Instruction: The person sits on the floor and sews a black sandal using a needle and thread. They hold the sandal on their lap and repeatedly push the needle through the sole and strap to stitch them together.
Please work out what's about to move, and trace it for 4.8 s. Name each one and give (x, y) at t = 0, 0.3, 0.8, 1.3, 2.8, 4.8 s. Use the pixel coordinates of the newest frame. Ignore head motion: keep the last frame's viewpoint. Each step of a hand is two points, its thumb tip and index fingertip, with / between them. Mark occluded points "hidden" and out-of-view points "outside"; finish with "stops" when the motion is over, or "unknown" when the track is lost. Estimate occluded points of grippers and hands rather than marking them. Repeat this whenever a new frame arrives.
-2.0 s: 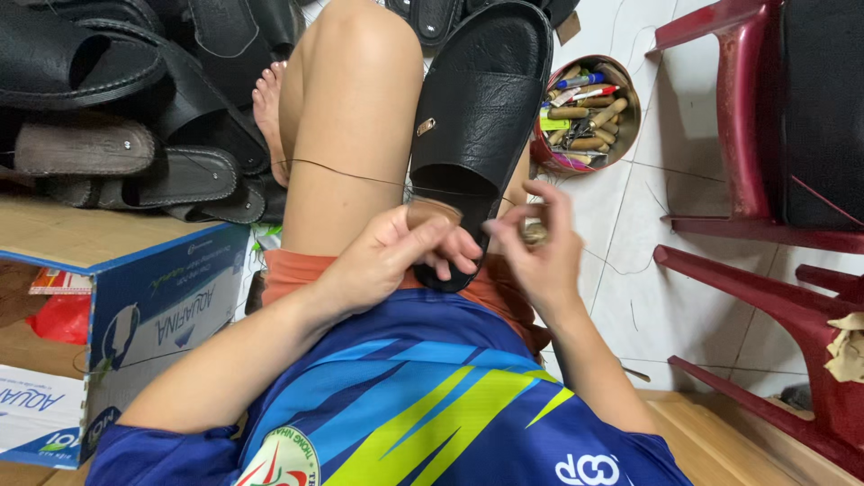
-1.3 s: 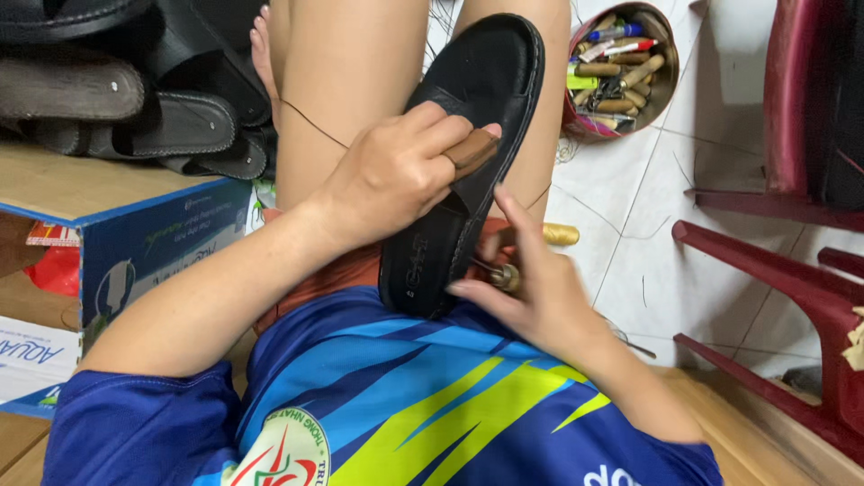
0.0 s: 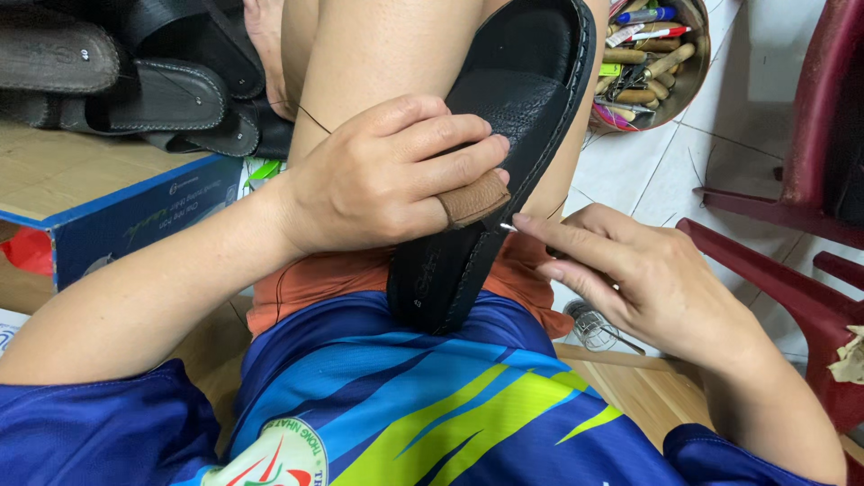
black leather slide sandal: (497, 155) (488, 153) (469, 157) (432, 150) (496, 168) (433, 149)
round red tool tin: (645, 61) (645, 61) (645, 61) (652, 144) (627, 172) (627, 172)
wooden-handled awl: (574, 254) (727, 125) (678, 64) (678, 64) hidden hidden
left hand: (491, 192)/(506, 185) (448, 175)/(484, 150) (441, 172)/(457, 159) (397, 182)/(413, 144) (484, 191)/(511, 182) (402, 197)/(409, 140)
right hand: (553, 278)/(522, 226) (710, 136)/(719, 97) (651, 87)/(645, 90) (585, 181)/(583, 183) (624, 284)/(602, 233) (608, 196)/(614, 183)

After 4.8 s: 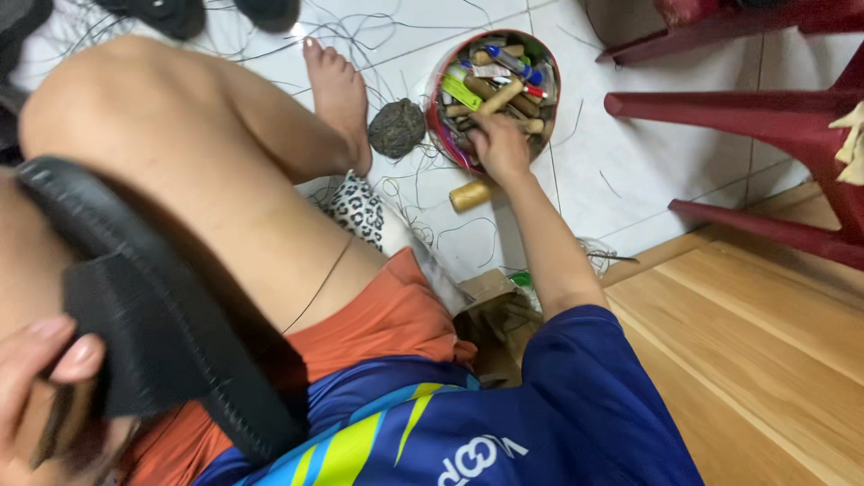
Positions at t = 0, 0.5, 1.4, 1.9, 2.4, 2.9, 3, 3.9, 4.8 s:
black leather slide sandal: (155, 317) (158, 325) (163, 341) (138, 360) (123, 360) (118, 356) (115, 359) (162, 322) (196, 303)
round red tool tin: (494, 101) (494, 101) (494, 101) (494, 101) (494, 101) (494, 101) (494, 101) (494, 101) (469, 107)
wooden-handled awl with brass collar: hidden hidden (452, 278) (365, 338) (322, 349) (344, 331) (333, 335) (295, 351) (332, 368)
dark sewing thread: (319, 286) (319, 286) (319, 286) (319, 286) (319, 286) (319, 286) (319, 286) (134, 384) (127, 414)
right hand: (474, 139)/(473, 120) (496, 106)/(501, 92) (436, 275)/(393, 266) (315, 399)/(267, 360) (270, 418)/(213, 393) (321, 409)/(235, 376) (312, 409)/(218, 386) (249, 423)/(217, 387) (483, 130)/(490, 159)

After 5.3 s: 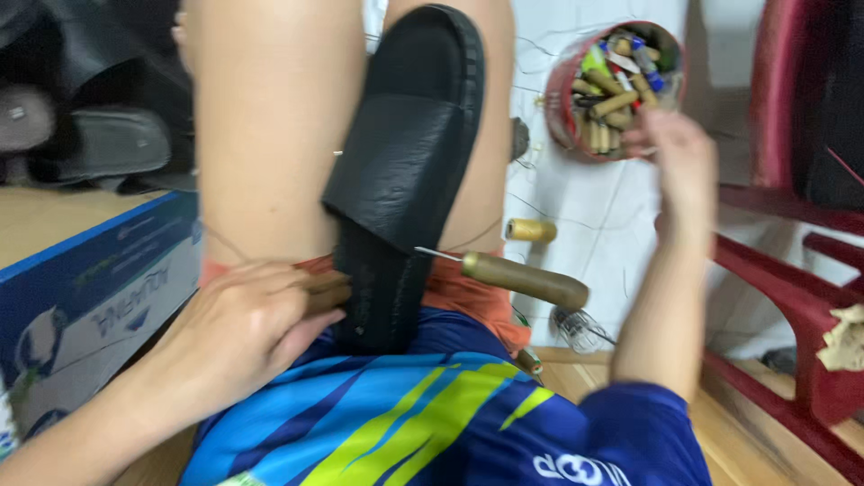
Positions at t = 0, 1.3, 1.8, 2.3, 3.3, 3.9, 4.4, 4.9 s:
black leather slide sandal: (402, 175) (407, 172) (390, 164) (390, 164) (390, 164) (402, 141) (408, 130) (416, 163)
wooden-handled awl with brass collar: (521, 279) (551, 284) (534, 260) (528, 258) (516, 256) (527, 263) (506, 245) (497, 245)
dark sewing thread: (229, 247) (472, 245) (268, 171) (543, 253) (321, 200) (228, 163) (228, 163) (214, 217)
left hand: (339, 324)/(323, 309) (374, 280)/(341, 245) (417, 355)/(419, 361) (283, 264)/(264, 264) (253, 198)/(275, 158) (415, 204)/(416, 220) (441, 189)/(443, 207) (339, 290)/(316, 283)
right hand: (648, 117)/(635, 127) (527, 305)/(493, 264) (476, 286)/(456, 274) (822, 213)/(833, 199) (495, 280)/(461, 234) (497, 289)/(470, 245) (465, 266)/(474, 263) (467, 270)/(464, 228)

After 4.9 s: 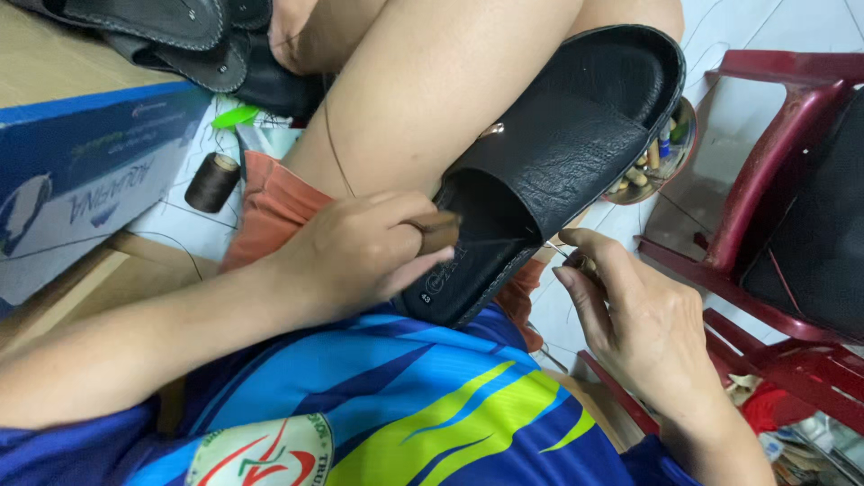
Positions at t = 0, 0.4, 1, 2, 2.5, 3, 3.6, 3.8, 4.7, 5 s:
wooden-handled awl with brass collar: (583, 267) (584, 272) (668, 295) (578, 265) (665, 288) (646, 308) (673, 303) (588, 297) (598, 251) (597, 246)
dark sewing thread: (335, 155) (319, 186) (574, 244) (318, 190) (593, 244) (428, 136) (435, 145) (417, 136) (435, 195) (415, 102)
left hand: (457, 270)/(428, 256) (502, 247)/(492, 238) (458, 229)/(464, 222) (492, 244)/(478, 231) (414, 220)/(393, 229) (575, 282)/(556, 290) (565, 336)/(557, 329) (526, 356)/(504, 345) (374, 202)/(410, 238) outside
right hand: (563, 283)/(572, 245) (557, 280)/(581, 238) (646, 302)/(643, 260) (551, 276)/(574, 245) (652, 298)/(636, 249) (681, 329)/(592, 271) (608, 302)/(595, 300) (583, 312)/(580, 294) (556, 264)/(546, 262) (541, 260)/(538, 258)

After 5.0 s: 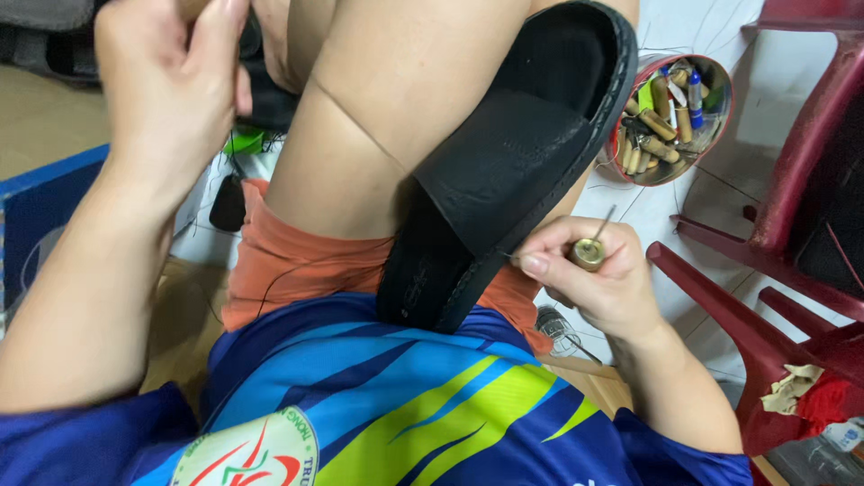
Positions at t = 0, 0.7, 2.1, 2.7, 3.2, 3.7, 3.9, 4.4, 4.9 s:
black leather slide sandal: (502, 169) (520, 185) (511, 179) stops
wooden-handled awl with brass collar: (587, 252) (585, 288) (570, 272) (681, 301) (646, 281) (710, 268) (734, 263) (597, 260) (588, 282)
dark sewing thread: (362, 128) (255, 314) (274, 248) (564, 274) (355, 157) (607, 272) (535, 258) (352, 135) (254, 305)
left hand: outside/(235, 30) (519, 210)/(516, 202) (446, 266)/(428, 275) (445, 230)/(412, 220) (495, 352)/(500, 356) (373, 240)/(395, 218) (363, 313)/(323, 321) (167, 3)/(180, 51) (469, 220)/(471, 205)
right hand: (527, 270)/(526, 267) (573, 310)/(543, 253) (550, 290)/(557, 249) (680, 302)/(647, 256) (580, 289)/(583, 290) outside (649, 271)/(688, 208) (533, 277)/(528, 266) (574, 296)/(543, 251)

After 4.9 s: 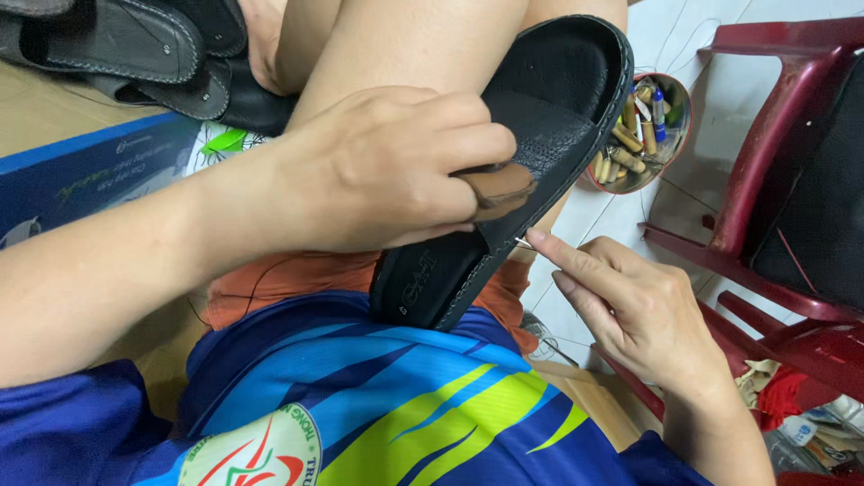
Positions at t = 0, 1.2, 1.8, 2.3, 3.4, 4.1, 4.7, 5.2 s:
wooden-handled awl with brass collar: (581, 270) (564, 260) (556, 264) (640, 288) (751, 260) (592, 240) (582, 261) (587, 269)
dark sewing thread: (257, 290) (446, 236) (286, 264) (564, 245) (559, 251) (366, 105) (311, 111) (311, 111)
left hand: (471, 207)/(474, 192) (443, 262)/(433, 189) (489, 256)/(496, 241) (403, 185)/(421, 156) (403, 210)/(341, 214) (250, 7)/(273, 5) (475, 221)/(489, 182) (528, 209)/(526, 199)
right hand: (566, 285)/(537, 241) (546, 281)/(557, 243) (534, 267)/(549, 226) (614, 299)/(595, 255) (716, 257)/(728, 270) (534, 255)/(534, 256) (568, 277)/(543, 226) (593, 298)/(550, 233)

